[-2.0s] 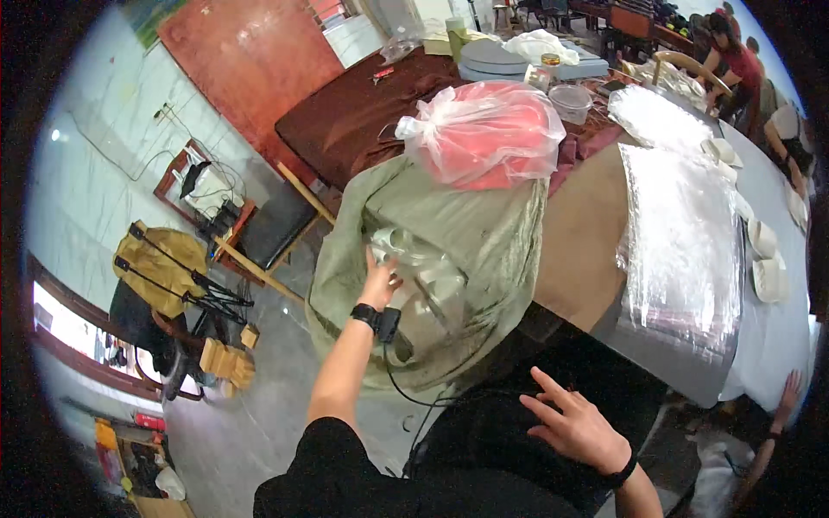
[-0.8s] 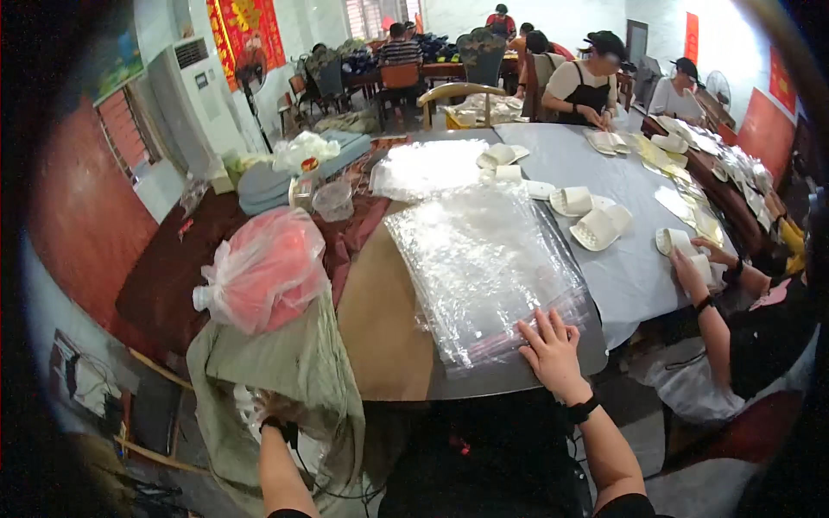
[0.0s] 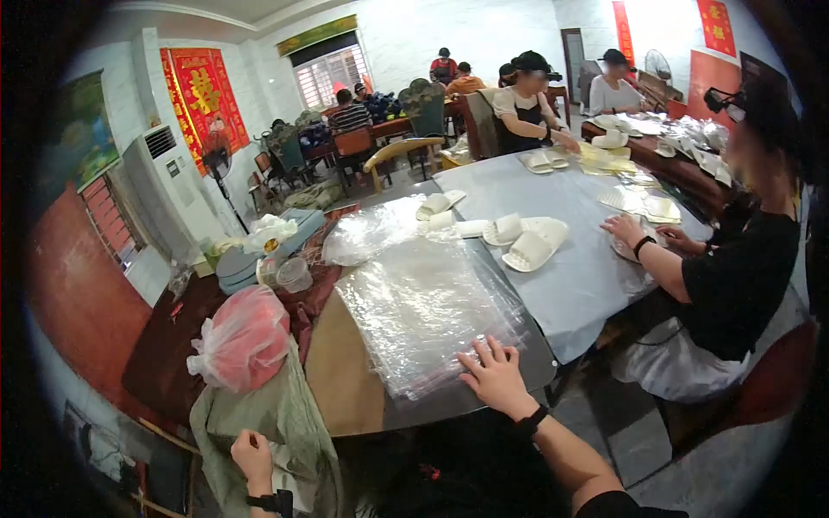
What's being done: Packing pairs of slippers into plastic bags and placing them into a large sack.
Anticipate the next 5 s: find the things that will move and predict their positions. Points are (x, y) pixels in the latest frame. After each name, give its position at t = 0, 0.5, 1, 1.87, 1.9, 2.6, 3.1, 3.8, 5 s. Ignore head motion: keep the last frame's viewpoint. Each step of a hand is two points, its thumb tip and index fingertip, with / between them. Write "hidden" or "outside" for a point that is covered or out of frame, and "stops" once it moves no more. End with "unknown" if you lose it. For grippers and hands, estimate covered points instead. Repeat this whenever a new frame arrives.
pair of white slippers: (526, 240) (526, 240) (526, 240) (526, 240) (526, 240) (526, 240) (526, 240) (533, 248) (548, 282)
left hand: (254, 434)/(254, 439) (403, 418)/(406, 387) (431, 410)/(430, 384) (434, 416)/(429, 391) (433, 416)/(429, 392) (428, 421)/(423, 396) (432, 429)/(419, 403) (432, 428)/(424, 403) (412, 405)/(415, 392)
right hand: (463, 375)/(462, 355) (461, 373)/(458, 352) (475, 372)/(470, 343) (506, 350)/(505, 327) (505, 351)/(505, 328) (501, 354)/(493, 337) (528, 288)/(526, 262) (528, 240)/(530, 233) (558, 278)/(554, 274)

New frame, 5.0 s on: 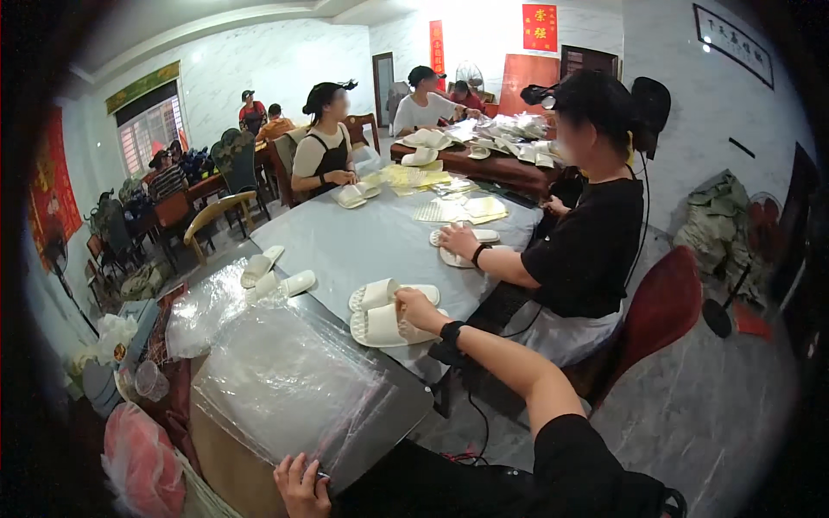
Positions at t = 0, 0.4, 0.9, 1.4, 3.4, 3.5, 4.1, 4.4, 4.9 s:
pair of white slippers: (392, 315) (375, 321) (395, 322) (374, 361) (327, 418) (326, 417) (310, 401) (312, 405) (309, 410)
clear plastic bag: (291, 386) (291, 386) (288, 386) (278, 390) (299, 403) (299, 403) (290, 400) stops
left hand: (321, 477)/(315, 464) (320, 481)/(314, 468) (309, 474)/(306, 454) (298, 473)/(302, 453) (343, 483)/(344, 442) (344, 484)/(345, 442) (345, 486)/(348, 448) (347, 484)/(354, 450) (338, 473)/(312, 440)
right hand: (402, 307)/(396, 305) (378, 332)/(376, 328) (397, 332)/(394, 329) (385, 362)/(380, 357) (338, 438)/(332, 424) (336, 434)/(330, 419) (312, 413)/(309, 398) (316, 421)/(304, 404) (348, 443)/(324, 410)

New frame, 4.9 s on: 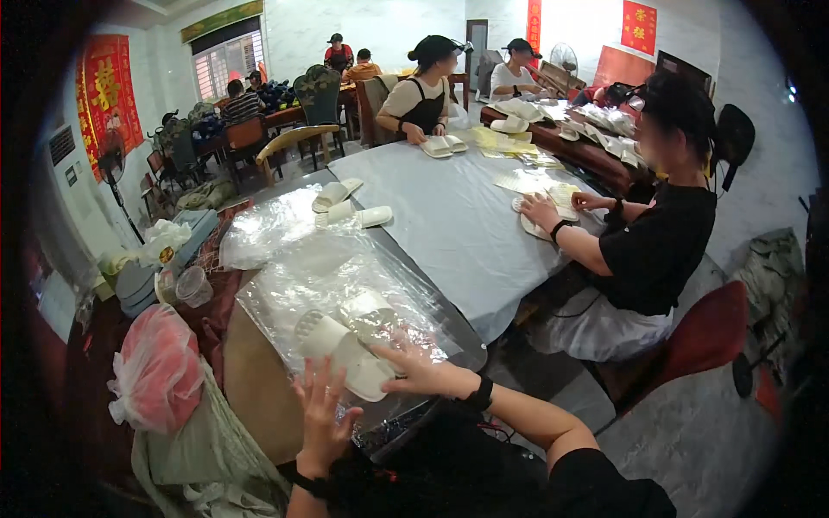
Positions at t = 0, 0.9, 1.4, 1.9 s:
pair of white slippers: (355, 342) (337, 326) stops
right hand: (384, 384)/(370, 345) (364, 392)/(344, 357) (363, 389)/(344, 358) (380, 383)/(365, 353)

